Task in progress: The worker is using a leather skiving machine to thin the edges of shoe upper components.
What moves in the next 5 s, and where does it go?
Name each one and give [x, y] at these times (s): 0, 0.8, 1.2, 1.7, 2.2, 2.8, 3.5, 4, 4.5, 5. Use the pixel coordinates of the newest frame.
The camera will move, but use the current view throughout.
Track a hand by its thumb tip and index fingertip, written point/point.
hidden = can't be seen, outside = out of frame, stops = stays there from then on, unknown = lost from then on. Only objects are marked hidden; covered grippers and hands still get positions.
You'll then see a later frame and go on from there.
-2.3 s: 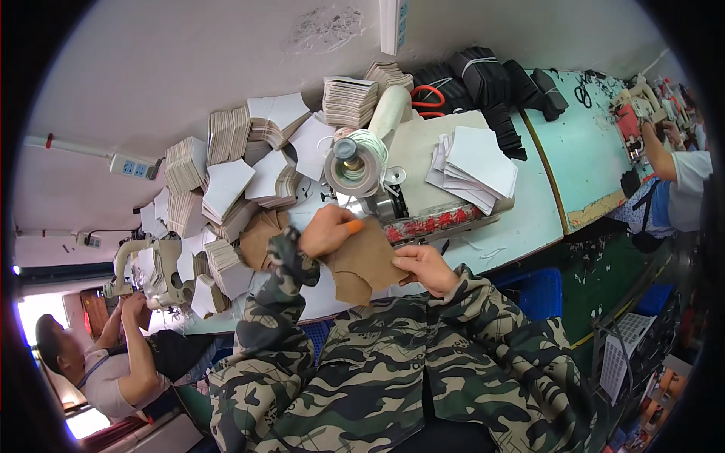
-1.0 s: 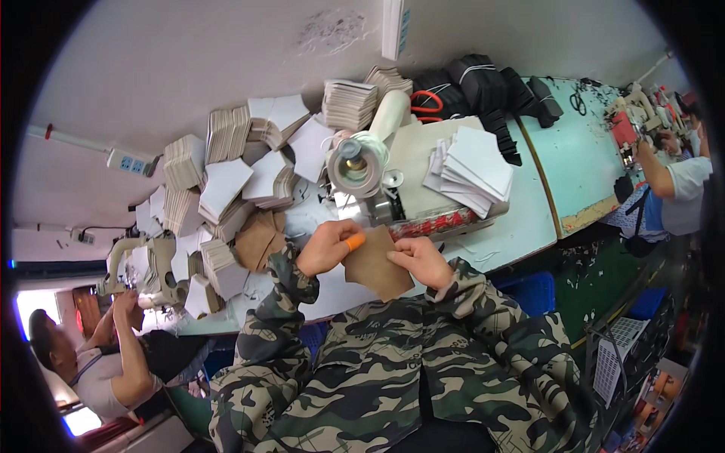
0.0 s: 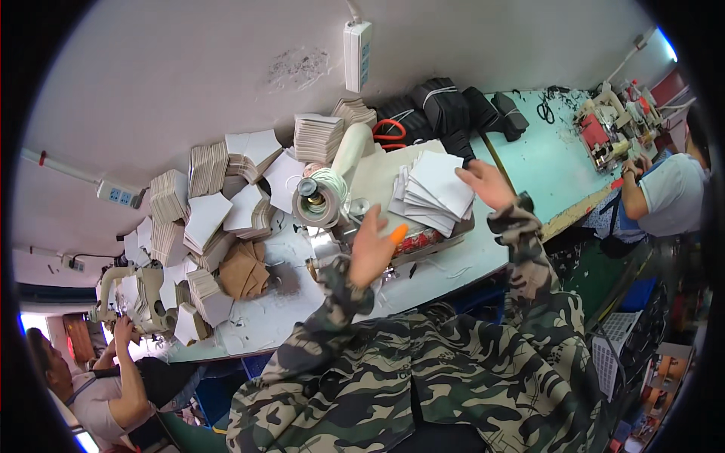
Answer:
stack of brown-and-white leather pieces: [433, 191] [406, 196] [416, 197] [493, 229] stops
pile of brown leather pieces: [244, 270] [244, 270] [244, 270] [244, 270] [250, 271] [256, 295] [275, 318] [274, 317] [285, 313] [289, 310]
left hand: [399, 227]/[378, 207] [412, 218]/[379, 174] [422, 227]/[412, 181] [240, 301]/[239, 305] [252, 292]/[248, 292] [262, 301]/[249, 287] [285, 328]/[261, 297] [284, 329]/[251, 292] [290, 329]/[261, 290] [291, 321]/[278, 291]
right hand: [455, 174]/[462, 170] [430, 218]/[425, 180] [429, 215]/[422, 183] [427, 292]/[424, 267] [269, 268]/[285, 256] [269, 290]/[269, 280] [291, 327]/[283, 296] [294, 327]/[286, 301] [307, 325]/[303, 302] [300, 320]/[291, 287]

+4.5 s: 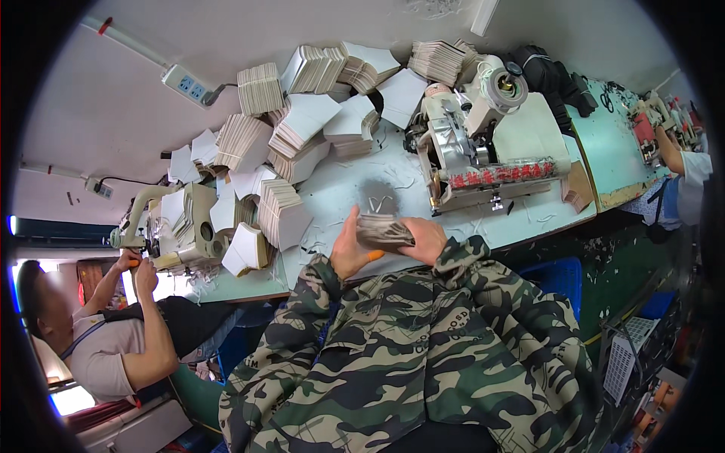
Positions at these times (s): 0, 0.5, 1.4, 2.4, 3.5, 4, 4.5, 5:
pile of brown leather pieces: [384, 232] [391, 228] [402, 220] [424, 228] [446, 222] [431, 242] [415, 221] [431, 209]
brown-and-white leather piece: hidden hidden hidden [461, 195] [551, 135] stops
brown-and-white leather piece: hidden hidden hidden hidden hidden [490, 189] [475, 180] [505, 171]
left hand: [381, 254]/[355, 206] [385, 244]/[385, 203] [388, 232]/[368, 216] [445, 167]/[438, 169] [434, 186]/[435, 192] [450, 184]/[444, 185] [448, 167]/[444, 167] [459, 161]/[451, 165]
right hand: [401, 251]/[400, 225] [391, 247]/[392, 206] [456, 258]/[456, 242] [468, 208]/[460, 210] [458, 233]/[444, 214] [470, 193]/[464, 198] [492, 200]/[472, 207] [501, 193]/[487, 195]

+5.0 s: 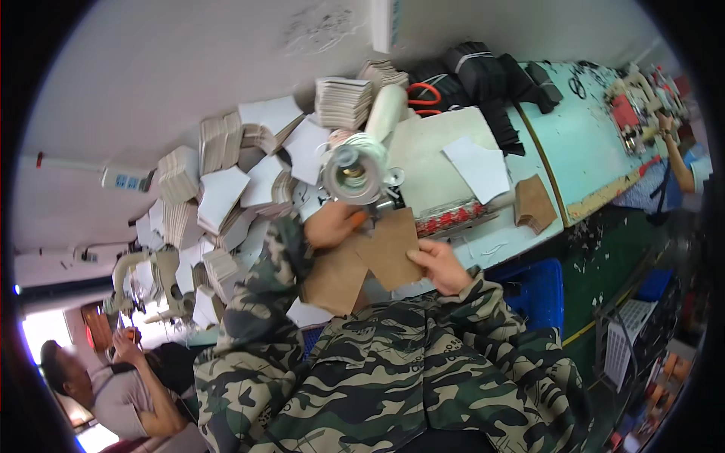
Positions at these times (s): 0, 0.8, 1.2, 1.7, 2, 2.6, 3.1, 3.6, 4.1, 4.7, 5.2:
pile of brown leather pieces: [333, 280] [362, 297] [324, 293] [343, 278] [375, 308] [341, 280] [353, 282] [340, 296] [349, 277] [371, 312] [361, 281]
brown-and-white leather piece: [391, 247] [473, 165] [473, 165] [473, 165] hidden hidden hidden hidden hidden hidden hidden
brown-and-white leather piece: hidden hidden hidden [384, 249] [468, 164] [468, 164] hidden hidden hidden hidden hidden
brown-and-white leather piece: hidden hidden hidden hidden hidden [379, 252] [467, 163] [467, 163] hidden hidden hidden
brown-and-white leather piece: hidden hidden hidden hidden hidden hidden hidden [364, 269] [466, 156] hidden hidden
left hand: [364, 219]/[361, 221] [366, 247]/[366, 249] [321, 254]/[324, 256] [368, 219]/[365, 219] [383, 269]/[382, 267] [364, 221]/[363, 221] [355, 239]/[351, 241] [354, 232]/[350, 241] [354, 237]/[351, 239] [385, 276]/[382, 271] [361, 237]/[364, 242]
right hand: [416, 247]/[404, 247] [383, 256]/[375, 250] [368, 272]/[369, 257] [413, 250]/[399, 254] [460, 207]/[466, 188] [404, 258]/[392, 259] [392, 275]/[390, 278] [385, 269]/[379, 274] [476, 193]/[478, 179] [477, 188]/[478, 173] [389, 260]/[386, 268]

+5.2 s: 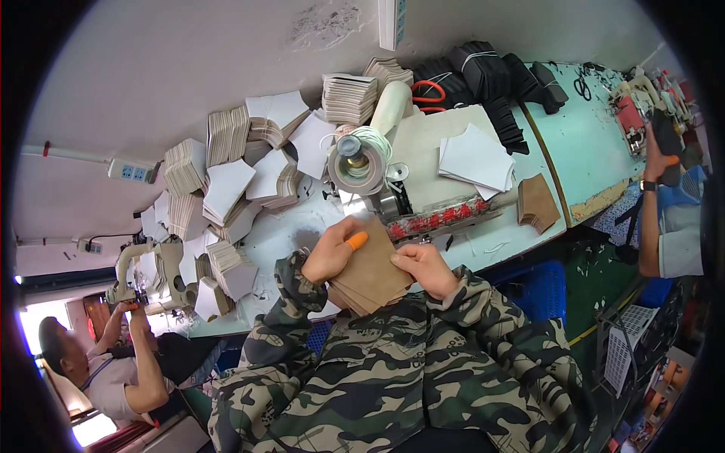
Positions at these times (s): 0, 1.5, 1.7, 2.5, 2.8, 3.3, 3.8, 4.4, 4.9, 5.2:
pile of brown leather pieces: [365, 274] [364, 273] [348, 285] [377, 262] [371, 269] [356, 263] [349, 286] [349, 286] [348, 288] [340, 288]
brown-and-white leather piece: hidden hidden [371, 256] [472, 156] [472, 156] [472, 156] hidden hidden hidden hidden
brown-and-white leather piece: hidden hidden hidden hidden [377, 267] [400, 236] [480, 159] [480, 159] hidden hidden
brown-and-white leather piece: hidden hidden hidden hidden hidden hidden [373, 255] [424, 206] [487, 157] [487, 157]
left hand: [367, 230]/[369, 234] [361, 232]/[362, 235] [358, 227]/[352, 235] [374, 230]/[373, 219] [365, 232]/[369, 240] [363, 216]/[357, 227] [367, 223]/[364, 223] [358, 212]/[360, 209] [350, 275]/[338, 263] [330, 257]/[333, 259]
right hand: [393, 254]/[390, 261] [390, 256]/[385, 254] [395, 255]/[389, 254] [432, 232]/[431, 218] [395, 257]/[390, 258] [420, 246]/[416, 244] [395, 256]/[393, 260] [443, 232]/[440, 213] [396, 276]/[394, 258] [372, 296]/[368, 273]

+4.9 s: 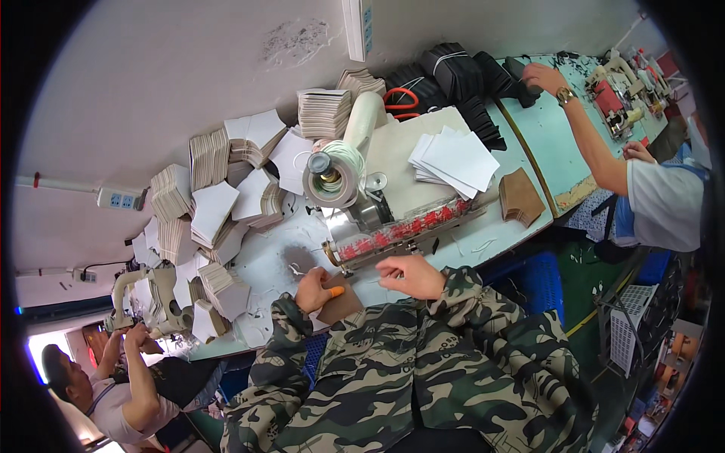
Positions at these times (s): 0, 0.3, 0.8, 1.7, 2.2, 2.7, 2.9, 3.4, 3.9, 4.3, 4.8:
pile of brown leather pieces: [339, 301] [328, 302] [355, 304] [332, 286] [339, 280] [359, 310] [352, 294] [347, 299] [346, 306] [332, 289] [340, 278]
brown-and-white leather piece: hidden hidden hidden [381, 250] [447, 161] hidden hidden hidden hidden hidden hidden
brown-and-white leather piece: hidden hidden hidden hidden [361, 260] [455, 160] [455, 160] [455, 160] [455, 160] [455, 160] hidden
brown-and-white leather piece: hidden hidden hidden hidden hidden hidden hidden hidden [366, 283] [362, 258] [436, 154]
left hand: [339, 289]/[326, 278] [317, 273]/[320, 275] [358, 262]/[360, 255] [350, 233]/[346, 239] [353, 225]/[349, 225] [367, 272]/[368, 275] [358, 254]/[359, 257] [357, 252]/[359, 251] [352, 252]/[354, 250] [349, 229]/[347, 230] [340, 233]/[335, 232]
right hand: [383, 285]/[380, 268] [361, 307]/[355, 285] [374, 257]/[368, 248] [405, 253]/[396, 247] [399, 265]/[393, 261] [419, 242]/[422, 224] [374, 263]/[368, 255] [368, 254]/[366, 240] [373, 243]/[373, 237] [396, 258]/[392, 262] [414, 238]/[413, 224]

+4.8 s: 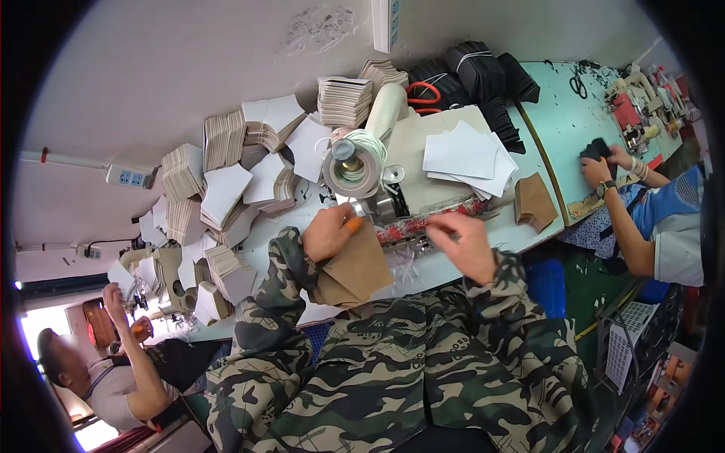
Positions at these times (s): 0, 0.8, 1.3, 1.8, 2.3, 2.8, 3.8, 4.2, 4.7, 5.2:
pile of brown leather pieces: [353, 267] [361, 285] [352, 269] [355, 271] [353, 276] [380, 296] [357, 270] [355, 283] [355, 269] [387, 285]
brown-and-white leather piece: hidden hidden hidden hidden [380, 249] [486, 142] hidden hidden hidden hidden
brown-and-white leather piece: hidden hidden hidden hidden hidden hidden hidden hidden [376, 251] [475, 152]
left hand: [357, 222]/[351, 220] [373, 245]/[376, 245] [360, 221]/[356, 220] [365, 233]/[365, 235] [367, 218]/[362, 218] [392, 254]/[389, 253] [359, 226]/[353, 228] [361, 244]/[363, 241] [370, 218]/[364, 224] [390, 244]/[387, 242]
right hand: [432, 233]/[432, 220] [390, 250]/[383, 242] [399, 259]/[392, 265] [470, 207]/[471, 184] [418, 242]/[411, 232] [494, 180]/[490, 164] [395, 257]/[391, 260] [475, 198]/[474, 181] [407, 258]/[403, 256] [409, 270]/[408, 259]

